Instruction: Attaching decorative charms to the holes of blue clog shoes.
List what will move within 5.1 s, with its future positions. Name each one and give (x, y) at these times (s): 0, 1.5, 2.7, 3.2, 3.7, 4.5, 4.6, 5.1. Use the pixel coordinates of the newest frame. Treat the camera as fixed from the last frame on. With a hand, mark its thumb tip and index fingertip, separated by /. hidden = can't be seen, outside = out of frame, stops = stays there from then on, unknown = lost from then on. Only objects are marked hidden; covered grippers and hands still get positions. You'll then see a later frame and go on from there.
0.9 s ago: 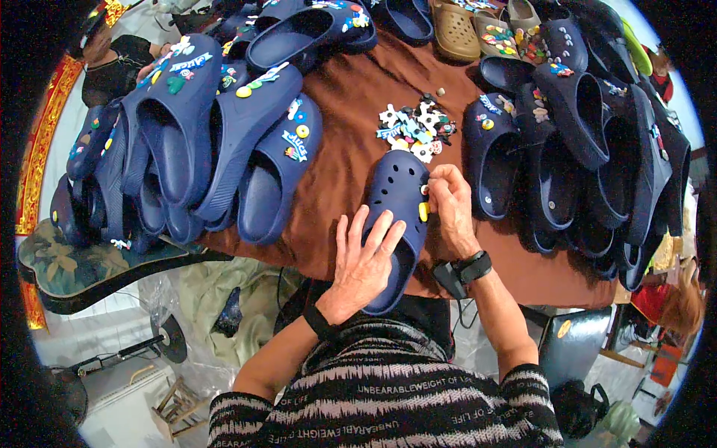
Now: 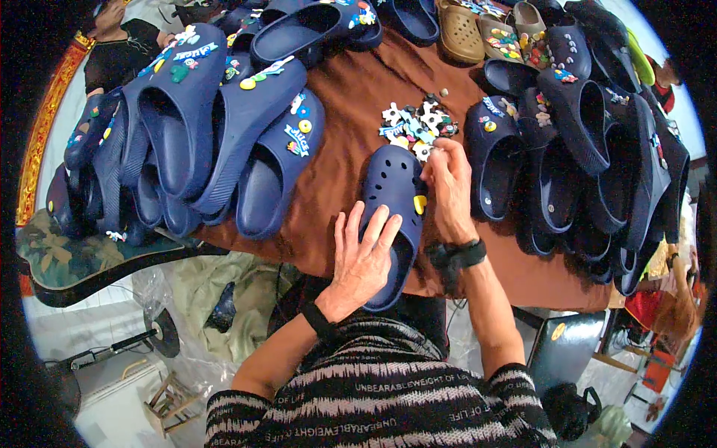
navy blue clog with open holes: hidden (390, 220) (372, 218) (373, 218) (372, 220) (389, 227) stops
yellow heart charm: (420, 204) (414, 205) (428, 174) stops
small white and blue charm: (429, 158) hidden hidden hidden (436, 145) (440, 137) (440, 138) (418, 163)
small round gray charm: (444, 92) (444, 92) (442, 93) (430, 96) stops
right hand: (434, 153)/(429, 148) (409, 210)/(422, 207) (447, 102)/(441, 88) (436, 104)/(438, 97) (437, 146)/(436, 142) (436, 146)/(437, 136) (436, 145)/(437, 137) (419, 170)/(419, 160)

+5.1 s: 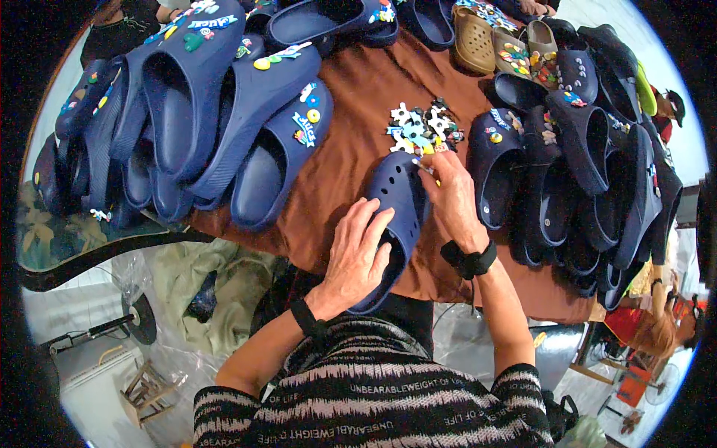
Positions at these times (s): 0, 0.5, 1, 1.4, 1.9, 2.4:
small white and blue charm: (422, 166) (410, 174) stops
right hand: (423, 173)/(425, 163) (417, 190)/(417, 175) (421, 188)/(415, 177) (415, 189)/(415, 178) (428, 193)/(418, 173) (424, 187)/(417, 176)

